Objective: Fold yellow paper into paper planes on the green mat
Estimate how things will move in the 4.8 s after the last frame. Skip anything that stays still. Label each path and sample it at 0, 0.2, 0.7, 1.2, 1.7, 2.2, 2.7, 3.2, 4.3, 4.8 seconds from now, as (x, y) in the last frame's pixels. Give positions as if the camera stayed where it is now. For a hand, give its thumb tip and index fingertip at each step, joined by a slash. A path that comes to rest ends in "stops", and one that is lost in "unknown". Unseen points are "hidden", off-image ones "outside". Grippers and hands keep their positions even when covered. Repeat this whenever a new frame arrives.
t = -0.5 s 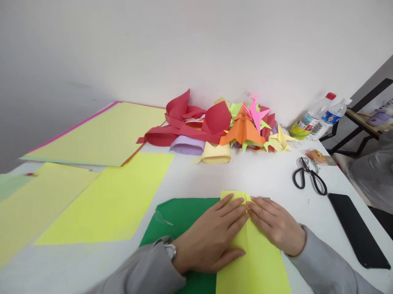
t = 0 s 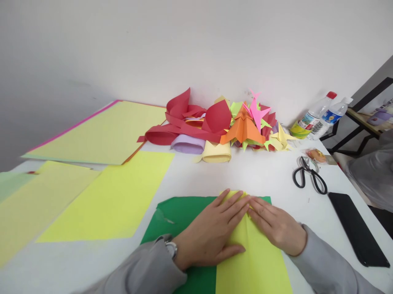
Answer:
left hand: (245, 251)/(253, 206) (245, 252)/(253, 206) (243, 252)/(250, 210) (243, 251)/(249, 205) (243, 252)/(250, 205) (244, 248)/(248, 206) (237, 218)/(229, 184) (227, 223)/(235, 193) (238, 229)/(247, 222) (236, 228)/(248, 221)

